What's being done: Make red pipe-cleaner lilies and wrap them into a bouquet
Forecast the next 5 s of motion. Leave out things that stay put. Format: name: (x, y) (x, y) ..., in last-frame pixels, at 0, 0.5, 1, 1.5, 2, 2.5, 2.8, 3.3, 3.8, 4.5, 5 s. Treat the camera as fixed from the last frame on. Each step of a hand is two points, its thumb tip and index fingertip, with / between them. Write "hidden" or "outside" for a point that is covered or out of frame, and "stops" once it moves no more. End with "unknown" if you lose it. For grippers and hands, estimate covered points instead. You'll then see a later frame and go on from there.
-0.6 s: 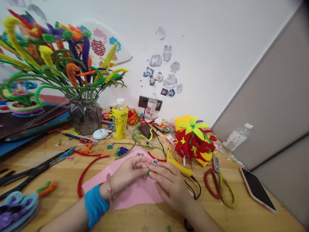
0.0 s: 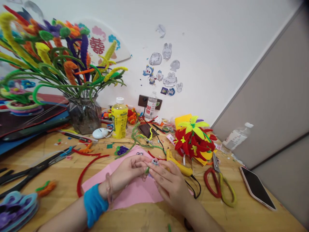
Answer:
small purple and green pipe-cleaner hair clip: (149, 171) (154, 168) (157, 171) (155, 175) (155, 176) (155, 176) (154, 176) (155, 175) (155, 175) (154, 169) (153, 170)
left hand: (152, 169)/(151, 163) (152, 166)/(151, 161) (154, 173)/(156, 168) (153, 177)/(158, 174) (151, 177)/(157, 176) (151, 177)/(156, 175) (151, 177)/(157, 175) (151, 177)/(157, 172) (150, 176)/(157, 174) (151, 167)/(149, 175) (150, 166)/(146, 176)
right hand: (159, 181)/(148, 171) (157, 174)/(157, 168) (158, 174)/(158, 172) (160, 177)/(157, 173) (160, 176)/(157, 176) (161, 177)/(161, 176) (161, 176)/(160, 176) (161, 176)/(160, 175) (161, 177)/(160, 176) (159, 172)/(161, 175) (158, 172)/(158, 175)

